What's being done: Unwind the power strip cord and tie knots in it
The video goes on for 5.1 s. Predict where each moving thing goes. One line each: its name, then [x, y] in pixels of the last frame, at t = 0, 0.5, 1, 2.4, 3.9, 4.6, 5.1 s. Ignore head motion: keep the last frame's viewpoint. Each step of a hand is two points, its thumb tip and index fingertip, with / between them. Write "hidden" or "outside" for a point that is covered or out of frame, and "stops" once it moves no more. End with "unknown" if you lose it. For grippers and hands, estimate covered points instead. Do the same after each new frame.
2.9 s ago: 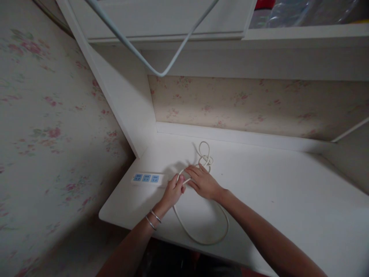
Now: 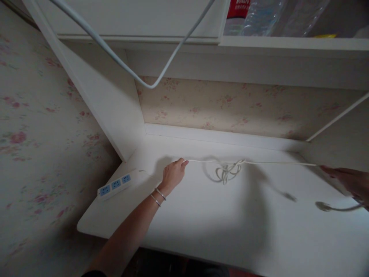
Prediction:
left hand: [188, 162]/[184, 166] [182, 155]/[180, 163] [184, 171]/[184, 167] [172, 182]/[177, 181] [169, 177]/[171, 178] [170, 175]/[174, 183] [175, 176]/[171, 184]

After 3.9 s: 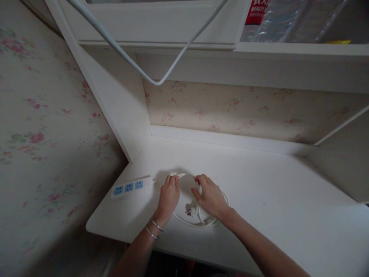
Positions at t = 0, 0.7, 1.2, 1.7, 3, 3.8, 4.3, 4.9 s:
white power strip with cord: [131, 187] [132, 188] [133, 185] [138, 186] [144, 187] [143, 185] [140, 184] [149, 185]
left hand: [178, 179]/[180, 179] [179, 176]/[182, 184] [184, 178]/[180, 186] [190, 174]/[186, 182] [190, 178]/[191, 170] [188, 181]/[192, 184] [191, 181]/[187, 189] [192, 173]/[195, 173]
right hand: [194, 189]/[193, 182] [234, 176]/[226, 182] unknown

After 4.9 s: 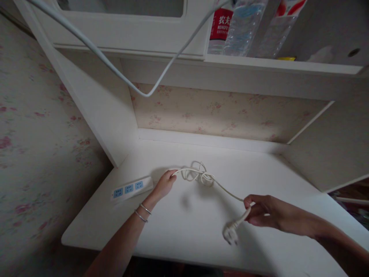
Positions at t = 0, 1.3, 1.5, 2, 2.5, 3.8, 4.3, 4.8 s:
left hand: [176, 175]/[180, 174] [175, 179]/[177, 170] [174, 180]/[175, 174] [173, 177]/[175, 182] [175, 178]/[175, 189] [172, 178]/[176, 178] [175, 182]/[180, 181] [173, 176]/[178, 184]
right hand: [251, 215]/[246, 213] [177, 180]/[177, 169] [177, 182]/[176, 167] [177, 183]/[179, 167] [179, 182]/[177, 185] [232, 241]/[219, 224] unknown

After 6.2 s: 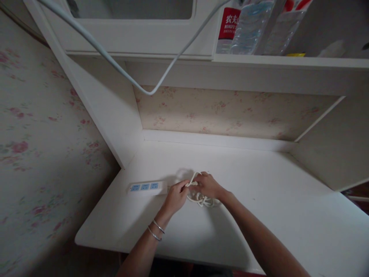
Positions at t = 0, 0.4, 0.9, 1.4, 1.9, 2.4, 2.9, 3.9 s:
white power strip with cord: [146, 187] [141, 187] [139, 187] [134, 192] [148, 206] [151, 216] [149, 214] [150, 224]
left hand: [187, 187]/[192, 184] [184, 186]/[185, 192] [185, 185]/[181, 190] [180, 180]/[177, 184] [188, 184]/[191, 184] [188, 176]/[192, 178] [186, 174]/[187, 177] [191, 178]/[190, 185]
right hand: [192, 188]/[190, 181] [208, 177]/[206, 177] [246, 175]/[248, 183] [233, 243]/[219, 224] [188, 174]/[191, 183] [193, 179]/[190, 178] [199, 178]/[193, 172] [197, 180]/[194, 176]

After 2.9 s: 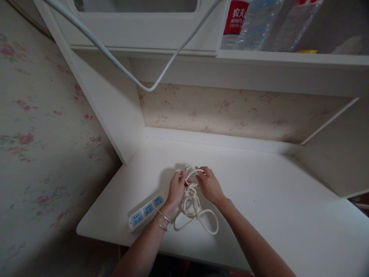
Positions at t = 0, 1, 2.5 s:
white power strip with cord: [148, 210] [148, 219] [199, 194]
left hand: [185, 172]/[187, 175] [191, 177]/[190, 184] [176, 179]/[181, 181]
right hand: [198, 177]/[193, 170] [196, 179]/[194, 175] [228, 178]/[229, 186]

